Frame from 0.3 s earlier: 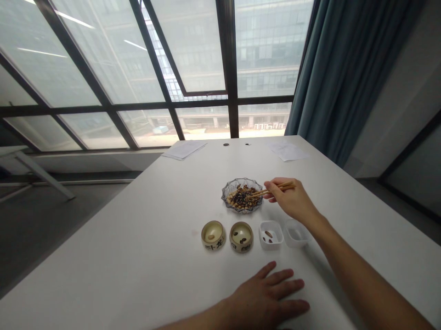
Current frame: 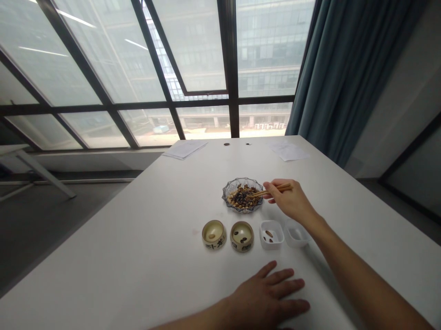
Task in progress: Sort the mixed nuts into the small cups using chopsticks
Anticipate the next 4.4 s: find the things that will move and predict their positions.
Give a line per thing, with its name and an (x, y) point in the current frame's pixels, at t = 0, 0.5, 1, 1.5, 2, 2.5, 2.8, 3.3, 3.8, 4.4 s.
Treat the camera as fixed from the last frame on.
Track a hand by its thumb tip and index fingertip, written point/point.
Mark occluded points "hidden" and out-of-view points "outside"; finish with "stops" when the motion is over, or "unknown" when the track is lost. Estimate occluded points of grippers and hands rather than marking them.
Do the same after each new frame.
pair of wooden chopsticks: (272, 191) (281, 186) (328, 205) (312, 215) (290, 190) (266, 193) (260, 184) (242, 186) (252, 176) (378, 201)
small brown nut: hidden (253, 192) (267, 214) (276, 239) stops
tan oblong nut: hidden hidden hidden hidden hidden hidden hidden hidden (231, 184) (298, 210)
right hand: (263, 183)/(263, 193) (271, 176)/(270, 188) (301, 195)/(304, 217) (287, 210)/(299, 232) (274, 181)/(273, 193) (257, 188)/(257, 199) (249, 179)/(249, 189) (234, 182)/(239, 191) (247, 163)/(248, 176) (352, 174)/(347, 193)

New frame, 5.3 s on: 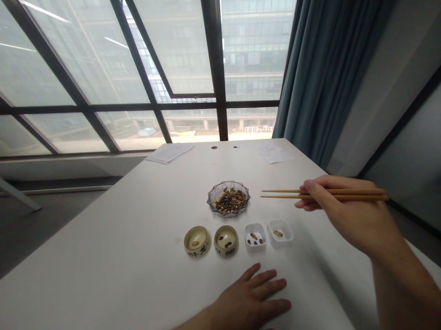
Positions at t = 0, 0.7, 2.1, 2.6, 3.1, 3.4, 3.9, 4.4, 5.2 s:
pair of wooden chopsticks: (324, 194) (265, 176) (258, 188) (257, 187) (257, 188) (255, 189) (257, 187) (253, 190) (263, 187)
left hand: outside/(288, 307) (275, 319)/(287, 308) (277, 322)/(285, 307) (277, 325)/(285, 309) (276, 319)/(285, 306) (275, 318)/(284, 307) (275, 318)/(284, 308) (276, 318)/(285, 306) (279, 327)/(285, 307)
right hand: (303, 180)/(301, 190) (257, 161)/(256, 175) (250, 176)/(252, 189) (252, 174)/(253, 186) (251, 174)/(252, 187) (250, 177)/(250, 189) (253, 174)/(253, 187) (247, 180)/(249, 191) (254, 173)/(253, 185)

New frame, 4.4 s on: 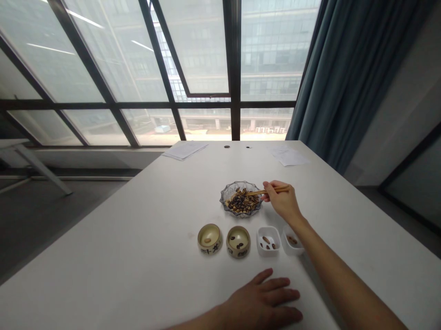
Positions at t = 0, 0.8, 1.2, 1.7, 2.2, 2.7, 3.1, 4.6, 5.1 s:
pair of wooden chopsticks: (268, 192) (281, 189) (266, 217) (275, 212) (298, 267) (305, 244) (306, 207) (293, 191) (291, 192)
small dark nut: hidden (242, 196) (238, 235) hidden hidden hidden hidden hidden hidden
left hand: (286, 326)/(296, 316) outside/(297, 316) outside/(299, 319) outside (277, 260)/(283, 263) (283, 231)/(282, 238) (291, 198)/(292, 209) unknown
right hand: (262, 181)/(263, 192) (273, 174)/(270, 187) (251, 204)/(259, 225) (261, 200)/(261, 217) (296, 258)/(286, 263) (311, 230)/(301, 242) (319, 191)/(309, 202) (297, 178)/(294, 186) (293, 179)/(289, 188)

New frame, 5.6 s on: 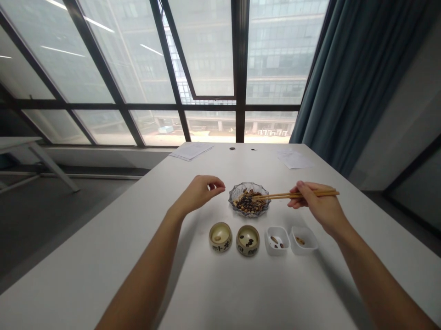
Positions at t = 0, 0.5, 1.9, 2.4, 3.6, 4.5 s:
pair of wooden chopsticks: (295, 195) (302, 192) (257, 195) (262, 196) (293, 198) (283, 203)
left hand: (225, 188)/(224, 191) (219, 198)/(226, 193) (224, 253)/(220, 223) (216, 237)/(217, 220) (222, 252)/(221, 226) (221, 247)/(226, 230)
right hand: (295, 181)/(291, 191) (303, 178)/(296, 188) (251, 185)/(252, 195) (258, 184)/(257, 194) (291, 184)/(287, 194) (277, 194)/(278, 208)

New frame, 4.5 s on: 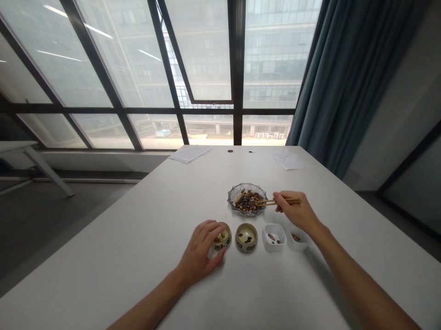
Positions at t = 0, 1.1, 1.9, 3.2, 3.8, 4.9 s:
pair of wooden chopsticks: (279, 202) (311, 210) (312, 228) (291, 204) (275, 207) (280, 200)
left hand: (220, 245)/(225, 229) (240, 263)/(245, 256) (268, 282)/(276, 273) stops
right hand: (273, 193)/(275, 207) (305, 192)/(299, 212) (307, 213)/(309, 233) (286, 196)/(282, 203) (266, 204)/(270, 215) (277, 191)/(273, 203)

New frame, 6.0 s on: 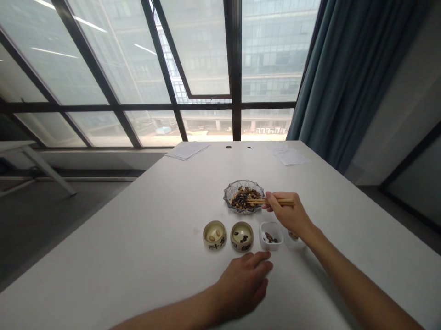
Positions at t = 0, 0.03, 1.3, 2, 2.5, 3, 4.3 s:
pair of wooden chopsticks: (271, 201) (271, 201) (286, 208) (282, 194) (273, 198) hidden (272, 195)

